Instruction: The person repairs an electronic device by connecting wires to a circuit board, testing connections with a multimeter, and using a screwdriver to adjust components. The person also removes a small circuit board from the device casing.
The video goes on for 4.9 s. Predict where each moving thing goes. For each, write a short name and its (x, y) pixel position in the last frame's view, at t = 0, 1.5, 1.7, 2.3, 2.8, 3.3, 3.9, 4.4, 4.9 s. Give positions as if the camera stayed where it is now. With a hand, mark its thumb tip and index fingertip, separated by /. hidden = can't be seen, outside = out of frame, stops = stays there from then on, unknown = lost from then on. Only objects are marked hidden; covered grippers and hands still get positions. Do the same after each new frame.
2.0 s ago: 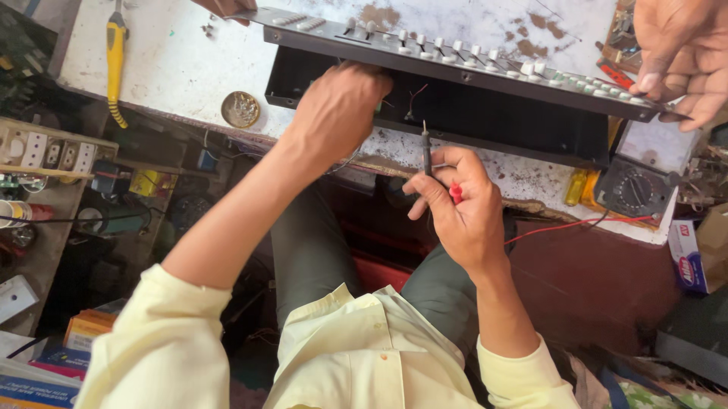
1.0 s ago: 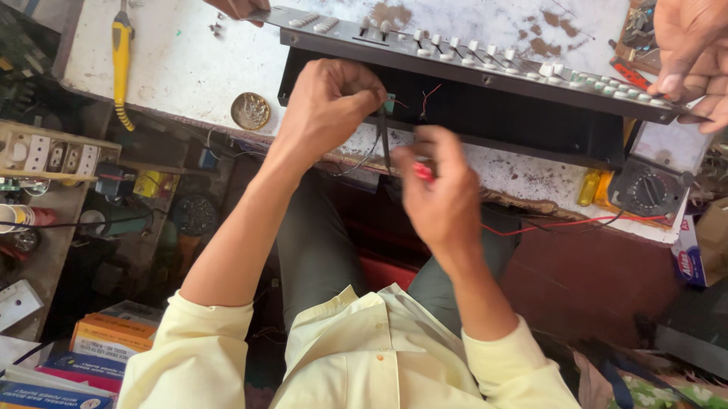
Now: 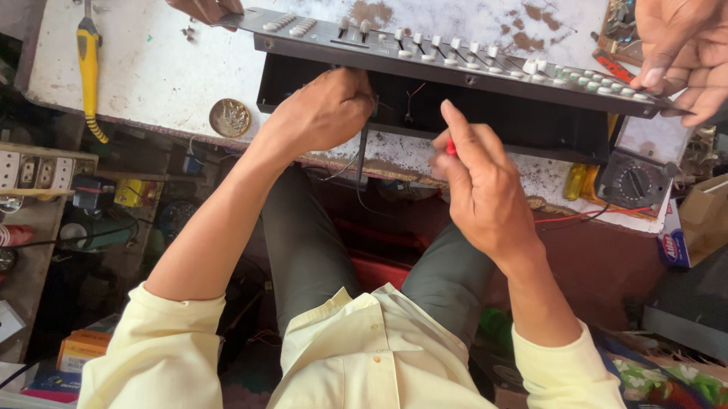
black multimeter probe: (364, 136) (366, 136) (314, 140) (264, 155) (359, 132) (366, 135) (255, 151) (259, 158) (336, 116)
left hand: (364, 98)/(362, 103) (353, 106)/(359, 109) (296, 116)/(306, 117) (249, 130)/(258, 132) (353, 96)/(356, 101) (363, 98)/(365, 99) (243, 125)/(247, 125) (241, 139)/(236, 133) (322, 88)/(324, 83)
right hand: (447, 159)/(442, 112) (376, 120)/(380, 109) (322, 123)/(329, 114) (278, 126)/(289, 121) (377, 94)/(380, 89) (384, 104)/(385, 90) (270, 124)/(272, 118) (261, 129)/(265, 121) (356, 91)/(356, 88)

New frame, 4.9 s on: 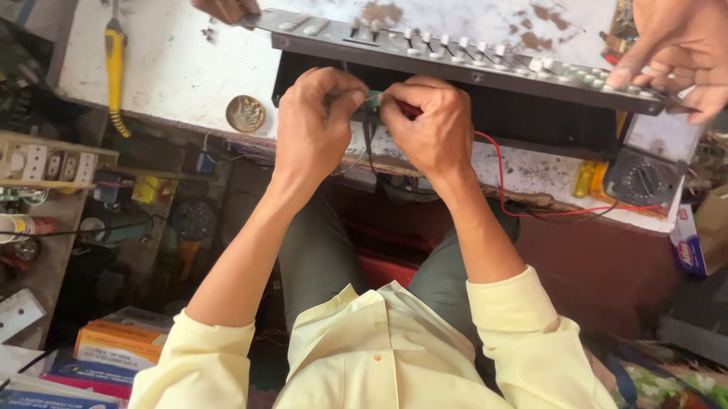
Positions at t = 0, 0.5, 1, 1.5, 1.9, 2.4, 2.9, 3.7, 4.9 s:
black multimeter probe: (365, 123) (371, 127) (340, 127) (339, 121) (367, 122) (378, 130) (356, 183) (323, 134) (326, 111)
red multimeter probe: hidden hidden hidden hidden hidden (404, 174) (392, 220) (457, 183) (478, 164)
left hand: (354, 96)/(356, 92) (359, 97)/(360, 95) (325, 97)/(320, 97) (323, 97)/(320, 98) (345, 87)/(347, 86) (368, 91)/(367, 91) (353, 156)/(357, 137) (345, 120)/(336, 99) (342, 109)/(340, 96)
right hand: (386, 100)/(386, 97) (391, 104)/(393, 104) (344, 108)/(348, 99) (356, 116)/(364, 106) (463, 119)/(463, 112) (379, 157)/(384, 149) (364, 201)/(365, 191) (457, 190)/(466, 164) (454, 177)/(469, 162)

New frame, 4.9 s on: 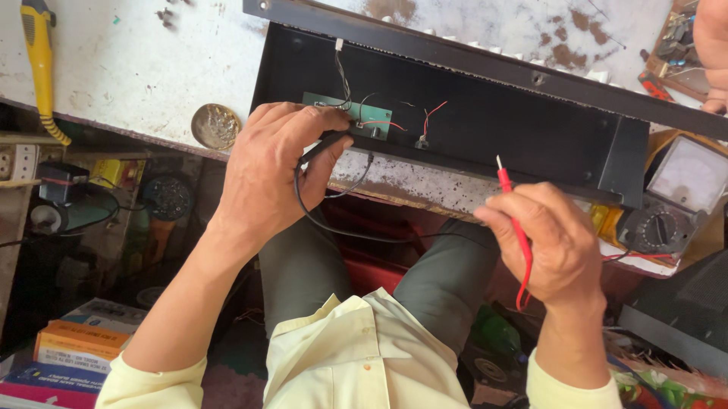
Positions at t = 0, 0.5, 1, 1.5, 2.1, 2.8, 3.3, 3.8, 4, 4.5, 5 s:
black multimeter probe: (323, 145) (324, 130) (270, 139) (301, 128) hidden hidden hidden hidden hidden hidden hidden
red multimeter probe: (508, 195) (502, 205) (481, 193) (433, 127) hidden hidden hidden hidden hidden hidden hidden
left hand: (343, 141)/(339, 127) (344, 135)/(337, 119) (292, 133)/(285, 115) (317, 123)/(314, 104) (357, 276)/(365, 268) (335, 264)/(348, 254) (364, 154)/(366, 149) (376, 91)/(384, 92) (377, 96)/(383, 95) (381, 106)/(384, 99) (386, 109)/(391, 98)
right hand: (478, 208)/(499, 194) (493, 207)/(499, 189) (458, 206)/(469, 183) (416, 152)/(414, 134) (438, 243)/(412, 222) (319, 96)/(322, 89) (393, 113)/(402, 103) (413, 115)/(410, 104) (411, 108)/(406, 96) stops

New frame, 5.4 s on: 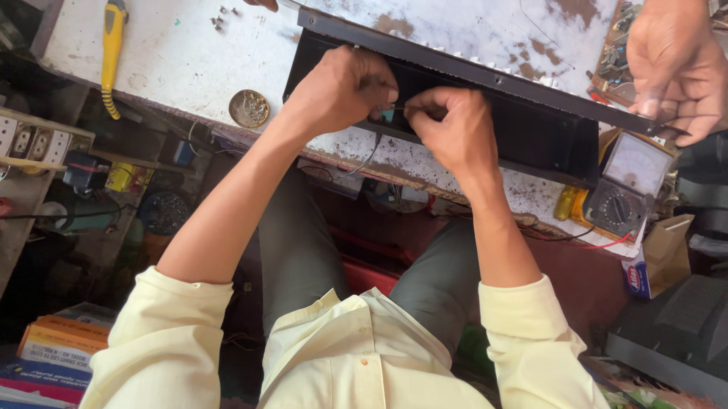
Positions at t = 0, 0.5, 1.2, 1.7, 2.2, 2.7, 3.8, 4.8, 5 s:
left hand: (389, 93)/(388, 91) (386, 93)/(393, 92) (384, 100)/(388, 97) (382, 105)/(386, 102) (378, 106)/(387, 101) (377, 109)/(383, 101) (340, 103)/(340, 92) (356, 75)/(359, 64) (327, 66)/(334, 51)
right hand: (412, 111)/(410, 105) (406, 104)/(403, 91) (414, 105)/(413, 96) (400, 108)/(399, 101) (409, 98)/(401, 106) (401, 111)/(397, 106) (369, 98)/(360, 89) (438, 97)/(440, 93) (457, 115)/(459, 111)

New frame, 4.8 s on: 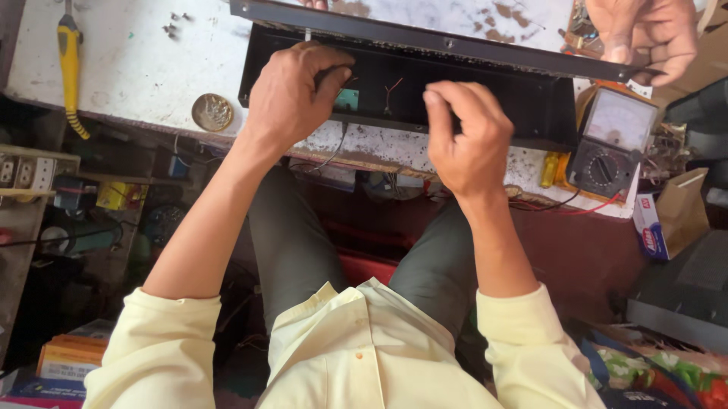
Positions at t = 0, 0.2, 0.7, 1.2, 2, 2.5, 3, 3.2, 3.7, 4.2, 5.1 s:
green-handled screwdriver with yellow sleeve: hidden hidden hidden hidden hidden (463, 220) (559, 164) (631, 122) (566, 72) (549, 70) (517, 53)
left hand: (346, 70)/(349, 59) (313, 64)/(320, 48) (236, 135)/(231, 117) (203, 136)/(185, 116) (267, 160)/(248, 122) (294, 146)/(295, 132) (346, 143)/(373, 101) (356, 132)/(391, 80) (358, 138)/(406, 90) (357, 139)/(406, 95) (380, 124)/(402, 90)
right hand: (431, 93)/(433, 89) (452, 111)/(454, 107) (536, 188)/(544, 175) (452, 192)/(449, 194) (344, 128)/(352, 121) (514, 249)/(511, 241) unknown

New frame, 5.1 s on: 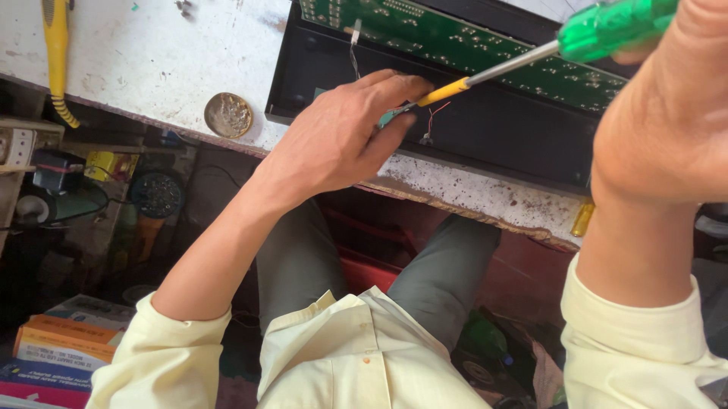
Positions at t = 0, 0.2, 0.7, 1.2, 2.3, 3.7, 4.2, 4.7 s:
green-handled screwdriver with yellow sleeve: (555, 48) (532, 34) (502, 26) (431, 17) (483, 15) outside (503, 17) (438, 28)
left hand: (400, 121)/(426, 85) (419, 101)/(424, 85) (430, 89)/(448, 68) (429, 74)/(378, 69) (387, 83)/(400, 68) (197, 25)/outside (200, 11)/outside (364, 93)/(365, 63)
right hand: (634, 32)/(641, 32) (624, 9)/(634, 10) (639, 38)/(651, 35) (420, 40)/(438, 26) (425, 30)/(436, 15) (440, 28)/(472, 16) (398, 31)/(426, 40) (358, 39)/(386, 50)

